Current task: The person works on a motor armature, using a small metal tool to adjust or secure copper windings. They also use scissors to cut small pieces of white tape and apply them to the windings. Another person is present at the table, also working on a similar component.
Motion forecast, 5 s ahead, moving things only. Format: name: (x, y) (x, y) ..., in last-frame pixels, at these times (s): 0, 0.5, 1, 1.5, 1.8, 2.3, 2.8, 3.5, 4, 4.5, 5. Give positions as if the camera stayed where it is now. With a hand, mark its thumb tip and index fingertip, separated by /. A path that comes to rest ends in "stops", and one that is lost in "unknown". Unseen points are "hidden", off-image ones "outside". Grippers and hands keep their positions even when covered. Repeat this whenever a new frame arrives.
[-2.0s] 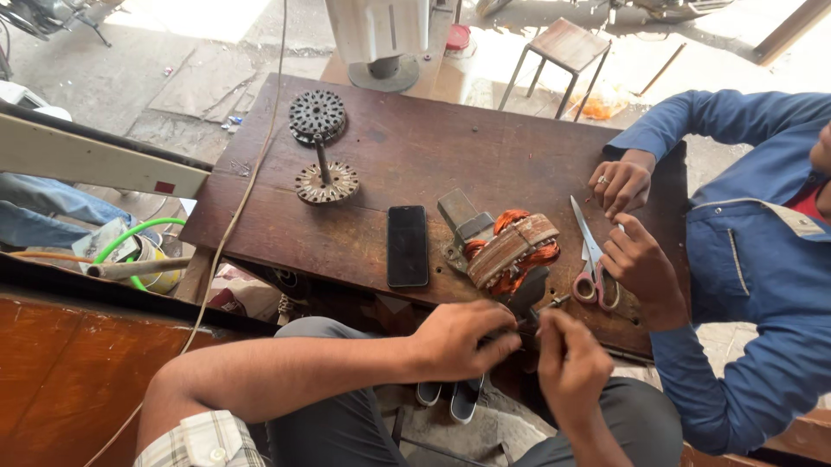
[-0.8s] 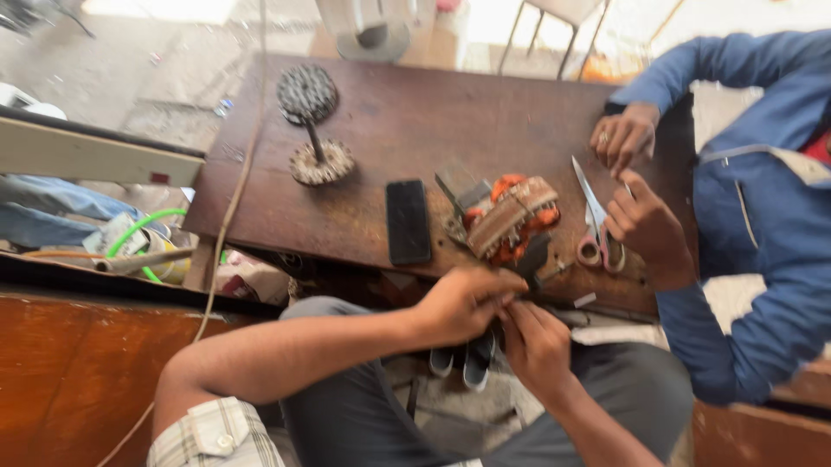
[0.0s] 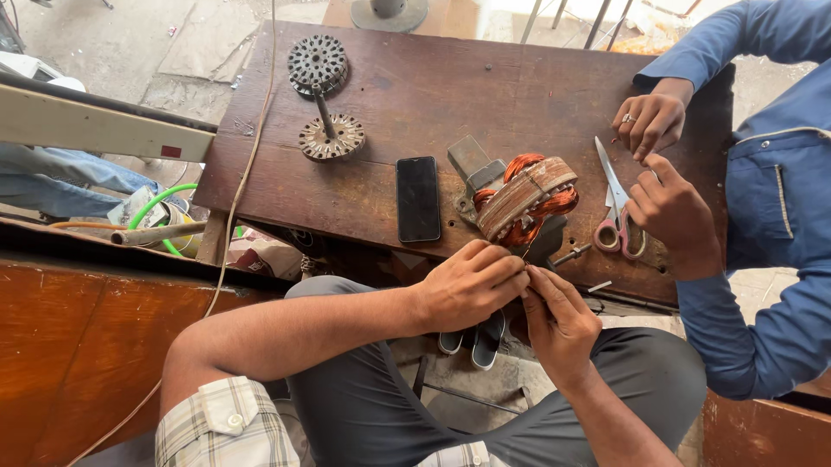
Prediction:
left hand: (512, 293)/(524, 275) (508, 287)/(528, 268) (501, 283)/(516, 265) (501, 281)/(513, 269) (513, 286)/(529, 264) (529, 311)/(541, 281) (523, 310)/(525, 290) (526, 306)/(521, 292) (525, 306)/(519, 292) (522, 306)/(515, 292) (479, 200)/(467, 162)
right hand: (527, 284)/(533, 266) (527, 281)/(533, 271) (521, 280)/(525, 279) (518, 283)/(524, 274) (580, 284)/(601, 267) (645, 184)/(643, 187) (649, 174)/(652, 172) (630, 190)/(657, 168) (675, 157)/(678, 196) (674, 154)/(684, 194) (637, 157)/(651, 164)

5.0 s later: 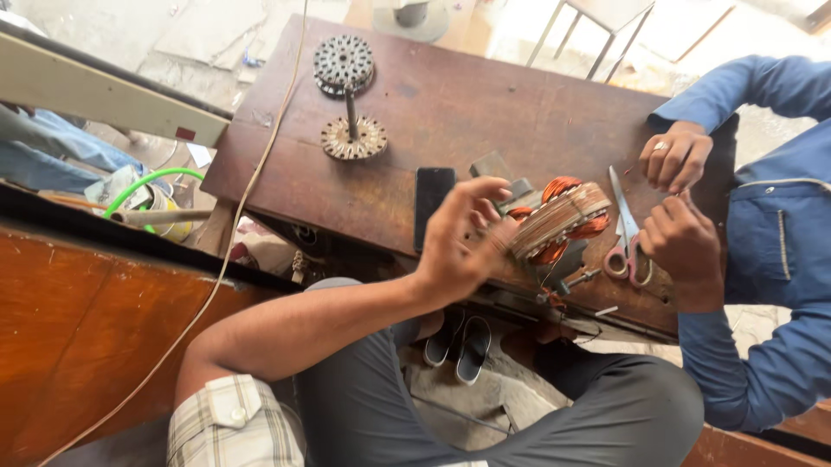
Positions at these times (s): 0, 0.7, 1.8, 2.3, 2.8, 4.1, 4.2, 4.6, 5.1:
copper-wound motor stator: (558, 221) (563, 224) (555, 230) (556, 227) (544, 229) (544, 207) (544, 207) (544, 207) (536, 258)
left hand: (512, 228)/(506, 189) (530, 232)/(524, 231) (531, 243)/(516, 227) (531, 237)/(518, 223) (509, 226)/(520, 224) (511, 226)/(495, 225) (497, 223)/(484, 224) (501, 195)/(484, 201) (537, 240)/(563, 226)
right hand: (649, 203)/(660, 211) (543, 287)/(556, 260) (533, 275)/(549, 260) (534, 263)/(549, 263) (536, 270)/(552, 267) (470, 414)/(475, 396) (450, 430)/(456, 413) (433, 416)/(438, 398) (553, 271)/(582, 233)

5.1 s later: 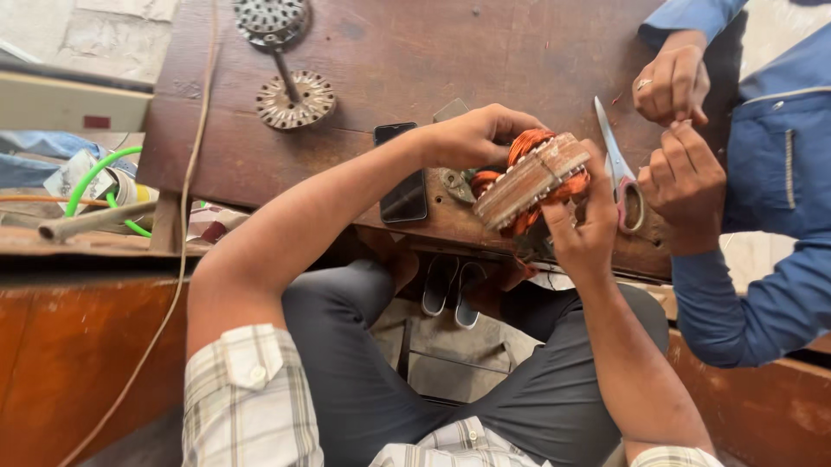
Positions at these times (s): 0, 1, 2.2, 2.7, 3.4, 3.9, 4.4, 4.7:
copper-wound motor stator: (532, 180) (529, 176) (514, 180) (542, 185) (527, 178) (532, 176) stops
small white tape strip: hidden (677, 95) (677, 95) (677, 95) (609, 95) (583, 130) stops
small white tape strip: hidden hidden hidden hidden (702, 197) (702, 197) (675, 197) (583, 142)
left hand: (531, 163)/(560, 142) (539, 155)/(566, 117) (533, 157)/(552, 131) (532, 156)/(555, 140) (537, 159)/(555, 133) (538, 161)/(555, 136) (532, 155)/(548, 137) (536, 158)/(558, 130)
right hand: (551, 196)/(582, 148) (561, 183)/(578, 148) (721, 145)/(724, 141) (630, 128)/(651, 107) (619, 93)/(626, 90) (695, 137)/(712, 120) (679, 191)/(693, 185) (603, 138)/(609, 129)

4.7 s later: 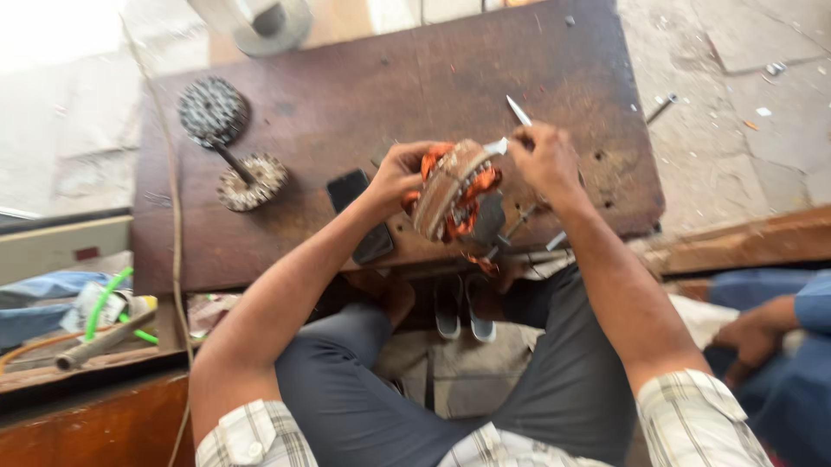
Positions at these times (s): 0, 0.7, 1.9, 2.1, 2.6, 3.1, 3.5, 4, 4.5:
copper-wound motor stator: (452, 189) (451, 173) (451, 173) (451, 173) (451, 173) (451, 173) (451, 173) (446, 181) (441, 189)
pink-handled scissors: (522, 117) (522, 117) (522, 117) (522, 117) (537, 123) (537, 139) (564, 137) (578, 153) (578, 153)
small white tape strip: (497, 147) (489, 130) stops
left hand: (448, 172)/(460, 144) (384, 284)/(391, 289) (327, 295)/(336, 302) (309, 293)/(320, 299) (272, 293)/(278, 289) (435, 335)/(432, 295) (394, 228)/(393, 232) (441, 174)/(452, 127) (446, 168)/(461, 144)
right hand: (512, 139)/(517, 130) (520, 139)/(534, 120) (508, 130)/(516, 114) (514, 128)/(524, 112) (513, 149)/(534, 130) (536, 151)/(544, 134) (565, 142)/(572, 126) (479, 179)/(484, 132) (482, 182)/(474, 145)

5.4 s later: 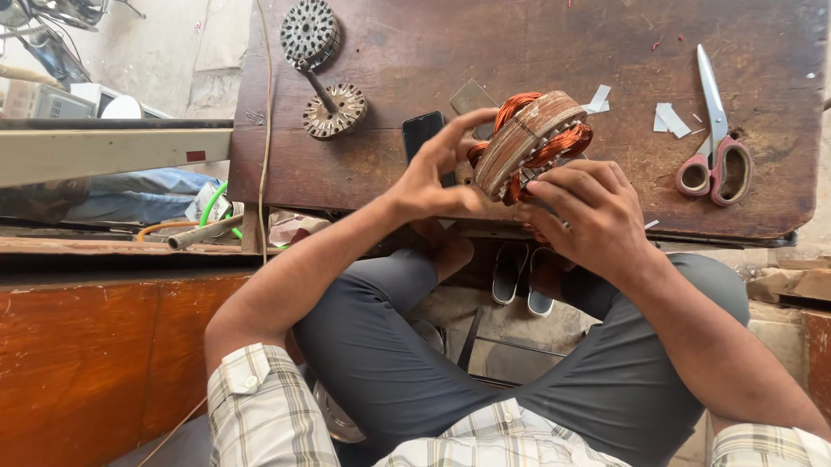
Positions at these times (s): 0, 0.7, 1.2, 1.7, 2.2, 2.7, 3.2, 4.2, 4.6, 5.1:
left hand: (470, 202)/(489, 115) (475, 216)/(485, 104) (482, 212)/(466, 97) (481, 220)/(486, 119) (487, 216)/(486, 103) (479, 221)/(489, 94) (487, 219)/(502, 110) (485, 212)/(497, 103) (490, 215)/(503, 107) (489, 223)/(500, 105)
right hand: (529, 210)/(533, 187) (538, 195)/(522, 185) (547, 174)/(580, 115) (543, 185)/(552, 146) (553, 166)/(552, 138) (554, 163)/(553, 138) (564, 161)/(579, 118) (571, 154)/(584, 122) (573, 154)/(582, 120) (565, 168)/(576, 120)

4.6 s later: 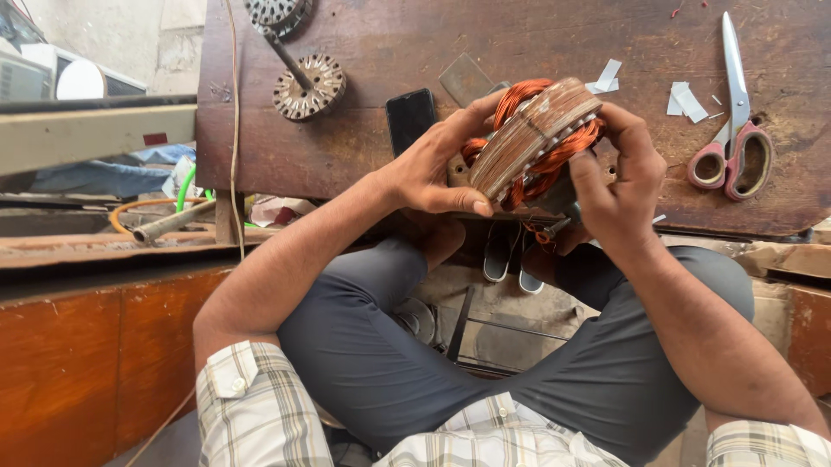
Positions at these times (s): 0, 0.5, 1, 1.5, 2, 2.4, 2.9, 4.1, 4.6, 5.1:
copper-wound motor stator: (535, 140) (534, 143) (538, 143) (539, 146) (538, 136) (533, 139) (529, 141) (525, 144) (526, 142) (556, 136)
small white tape strip: (689, 104) (689, 104) (689, 104) (689, 104) (689, 104) (689, 104) (643, 96) (661, 122) (636, 119) hidden
left hand: (488, 217)/(503, 96) (486, 225)/(501, 94) (492, 223)/(500, 84) (490, 226)/(501, 79) (488, 212)/(500, 82) (486, 208)/(501, 92) (477, 215)/(495, 102) (479, 215)/(497, 106) stops
right hand: (579, 148)/(591, 111) (569, 164)/(584, 111) (564, 160)/(589, 108) (561, 158)/(583, 121) (706, 73)/(720, 52) (680, 100)/(685, 67) (670, 87)/(674, 78) (676, 130)/(703, 115) (679, 123)/(690, 107) (629, 151)/(645, 164)

